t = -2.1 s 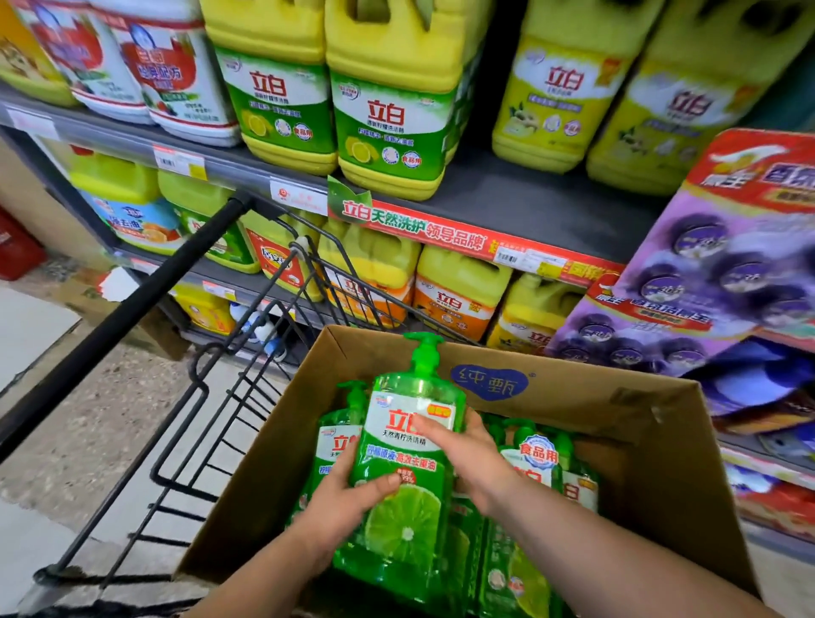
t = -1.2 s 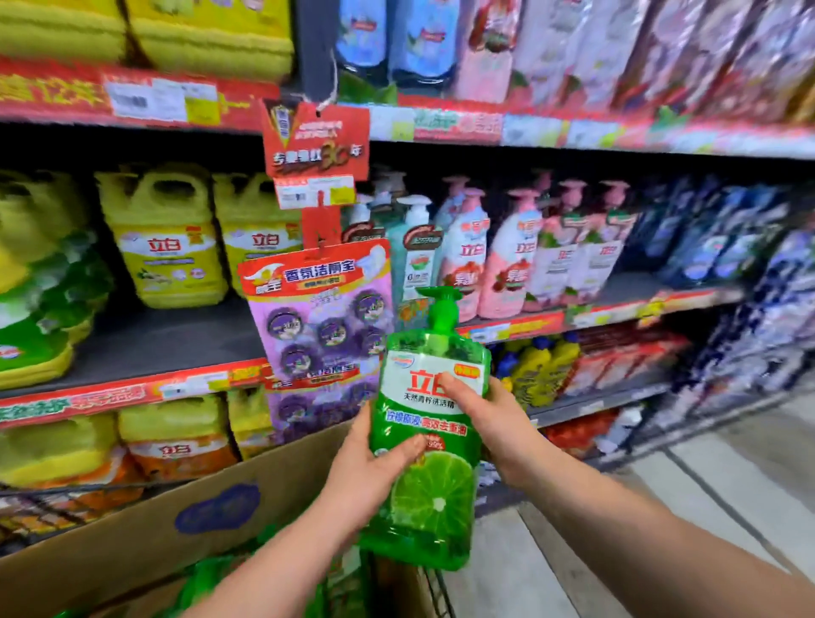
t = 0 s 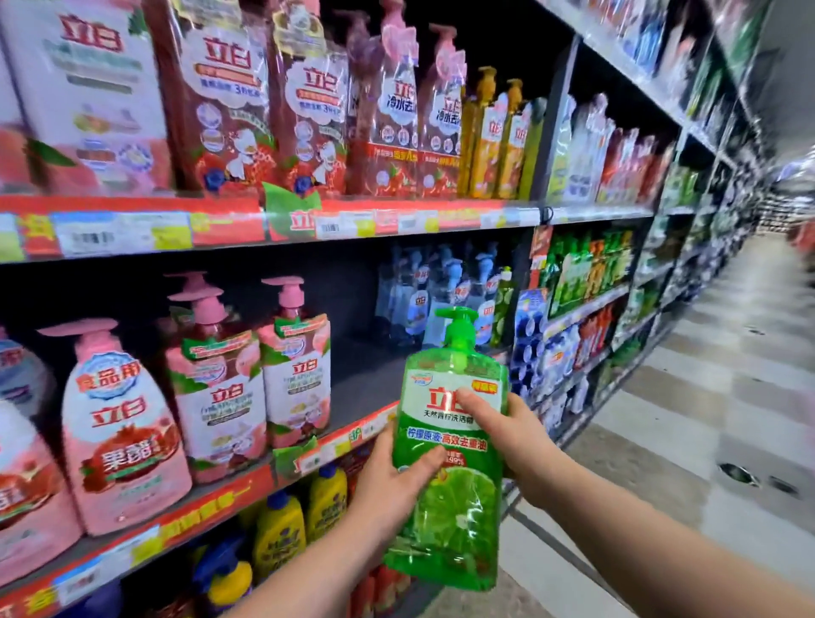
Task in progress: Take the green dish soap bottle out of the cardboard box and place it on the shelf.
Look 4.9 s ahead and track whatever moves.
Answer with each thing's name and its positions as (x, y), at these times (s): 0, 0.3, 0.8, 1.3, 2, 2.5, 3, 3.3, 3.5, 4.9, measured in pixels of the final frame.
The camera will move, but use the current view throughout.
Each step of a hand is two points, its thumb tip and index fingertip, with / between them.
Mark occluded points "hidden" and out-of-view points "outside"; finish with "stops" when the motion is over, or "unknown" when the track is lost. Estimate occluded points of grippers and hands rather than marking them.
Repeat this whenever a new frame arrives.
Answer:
green dish soap pump bottle with lime label: (447, 461) (426, 372) (394, 333) (373, 320) (337, 315) (319, 312) (327, 307) (330, 309) (330, 309) hidden
left hand: (447, 453)/(427, 422) (427, 373)/(413, 360) (390, 340)/(374, 329) (370, 339)/(337, 320) (366, 394)/(334, 385) (364, 396)/(333, 386) (367, 392)/(335, 384) (376, 376)/(347, 365) (383, 385)/(352, 373) unknown
right hand: (455, 392)/(464, 393) (431, 332)/(442, 338) (387, 307)/(393, 310) (370, 315)/(366, 297) (343, 338)/(338, 311) (323, 332)/(323, 309) (339, 332)/(337, 311) (370, 354)/(354, 327) (381, 366)/(362, 336) unknown

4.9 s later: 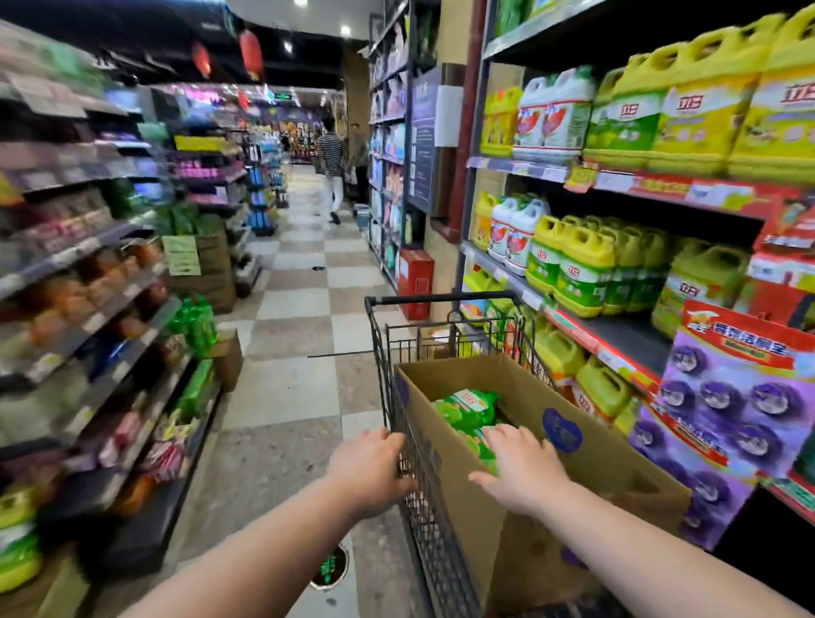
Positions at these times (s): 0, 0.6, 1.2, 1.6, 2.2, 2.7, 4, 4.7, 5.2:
green dish soap pump bottle with lime label: (463, 410) (463, 410) (463, 410) (455, 407) (450, 411) (472, 383) outside hidden hidden
left hand: (417, 476)/(402, 436) (449, 393)/(444, 369) (456, 384)/(457, 369) (454, 403)/(448, 389) (453, 408)/(449, 412) (468, 384)/(470, 385) outside unknown
right hand: (464, 467)/(480, 420) (485, 396)/(503, 374) (480, 390)/(500, 385) (470, 403)/(491, 411) (464, 393)/(468, 408) (485, 370)/(499, 382) outside unknown

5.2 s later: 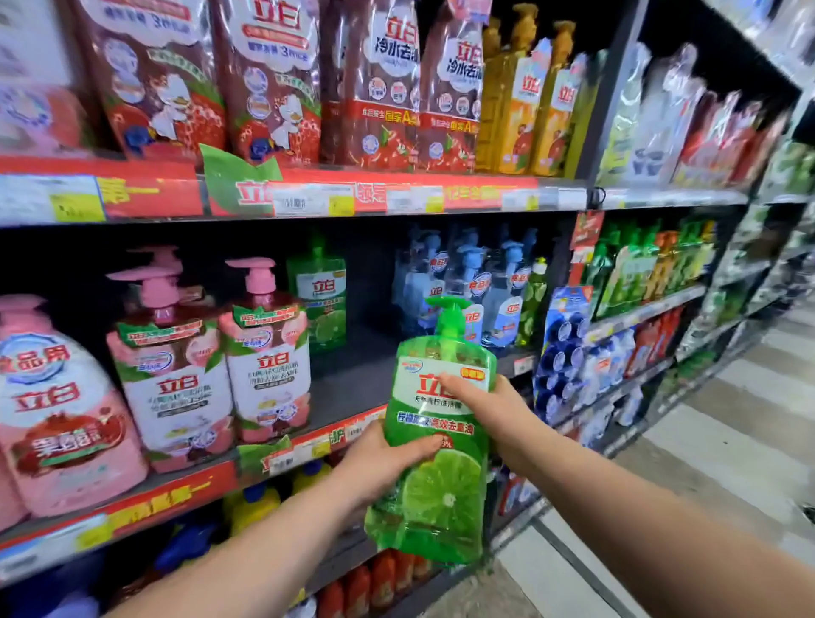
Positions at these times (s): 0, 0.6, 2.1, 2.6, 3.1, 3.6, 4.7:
green dish soap pump bottle with lime label: (436, 443) (428, 326) (372, 291) (369, 289) (377, 288) (377, 288) hidden
left hand: (441, 442)/(431, 426) (426, 335)/(398, 333) (379, 398)/(354, 371) (380, 398)/(355, 371) (388, 382)/(357, 365) (380, 444)/(337, 426) unknown
right hand: (437, 382)/(441, 376) (415, 295)/(421, 289) (368, 313)/(387, 292) (366, 310)/(378, 298) (389, 344)/(380, 317) (394, 410)/(371, 372) unknown

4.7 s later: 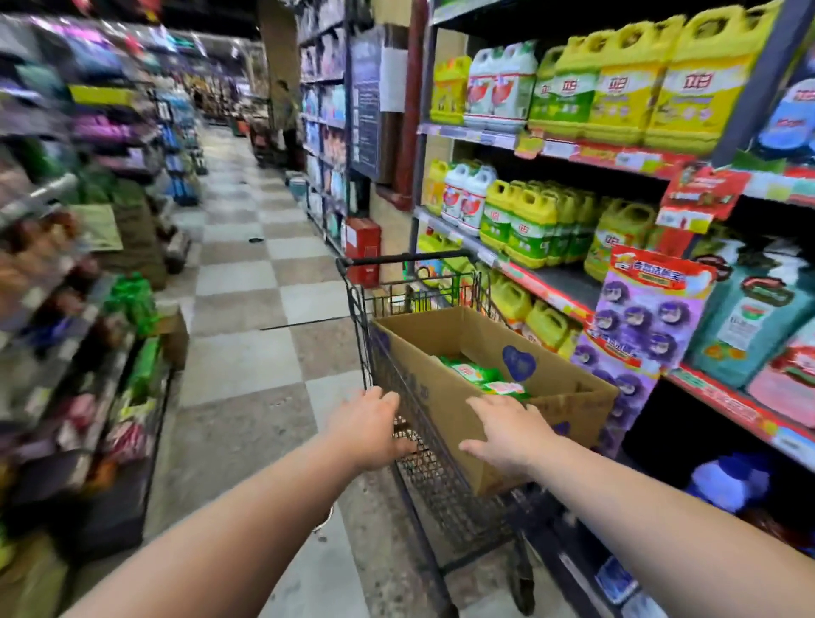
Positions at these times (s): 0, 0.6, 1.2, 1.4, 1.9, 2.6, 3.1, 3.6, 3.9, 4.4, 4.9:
green dish soap pump bottle with lime label: hidden (446, 359) (446, 359) (446, 359) (446, 359) (449, 354) (446, 352) (462, 313) (481, 296) (535, 327) (659, 495)
left hand: (416, 440)/(394, 404) (390, 325)/(380, 302) (457, 347)/(454, 332) (458, 352)/(457, 337) (454, 377)/(453, 369) (440, 378)/(443, 383) (440, 375)/(439, 380) (459, 341)/(463, 342) (481, 328)/(492, 326) (556, 359)/(577, 352) (712, 537)/(769, 538)
right hand: (454, 439)/(463, 395) (422, 335)/(434, 317) (487, 369)/(502, 361) (485, 370)/(500, 364) (467, 373)/(494, 382) (456, 362)/(479, 375) (456, 360)/(479, 379) (474, 327)/(499, 339) (502, 312)/(528, 323) (588, 346)/(623, 373) (802, 531)/outside

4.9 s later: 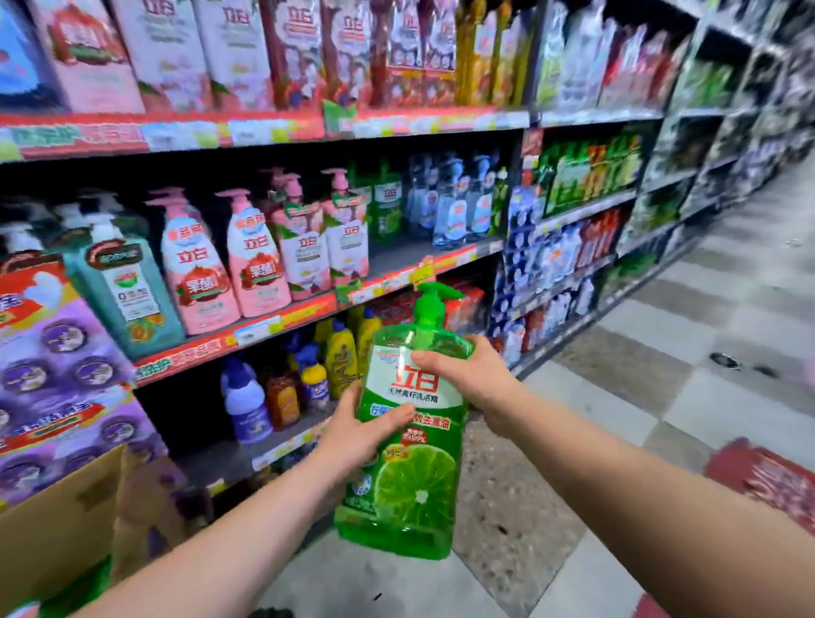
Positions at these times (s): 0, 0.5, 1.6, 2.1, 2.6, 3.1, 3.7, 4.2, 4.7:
green dish soap pump bottle with lime label: (407, 436) (515, 351) (431, 213) (409, 208) (391, 212) (373, 211) (369, 211) (376, 207) (376, 207)
left hand: (421, 412)/(386, 379) (527, 331)/(505, 328) (429, 208)/(412, 211) (406, 220)/(387, 218) (398, 242)/(373, 238) (397, 266)/(367, 260) (398, 267)/(369, 262) (402, 250)/(378, 246) (413, 257)/(390, 252)
right hand: (410, 359)/(434, 349) (517, 305)/(537, 301) (418, 190)/(423, 188) (402, 202)/(398, 183) (394, 228)/(392, 213) (374, 224)/(375, 213) (371, 224)/(372, 210) (406, 228)/(394, 213) (417, 250)/(398, 233)

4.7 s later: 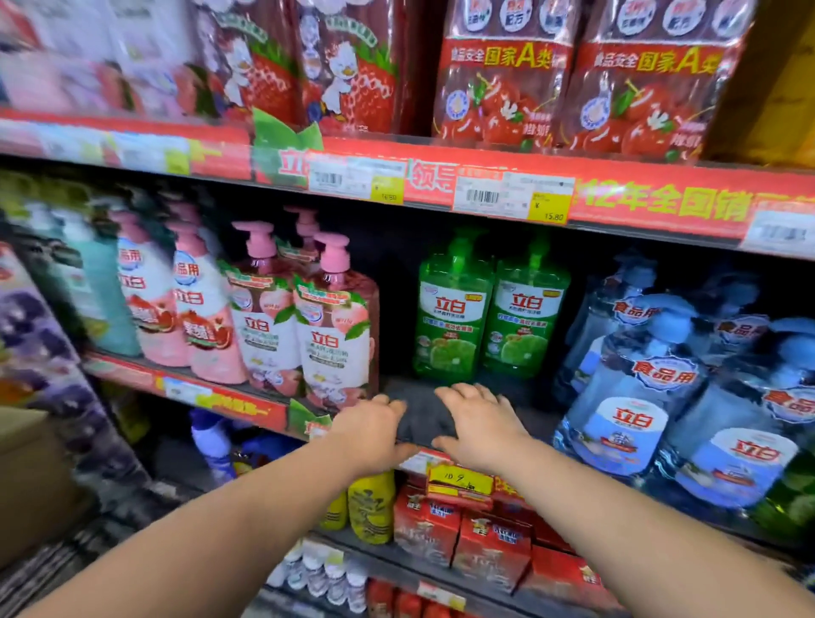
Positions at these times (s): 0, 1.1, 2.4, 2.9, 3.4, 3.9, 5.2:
left hand: (417, 443)/(400, 401) outside outside outside outside outside outside
right hand: (429, 436)/(435, 381) outside outside outside outside outside outside

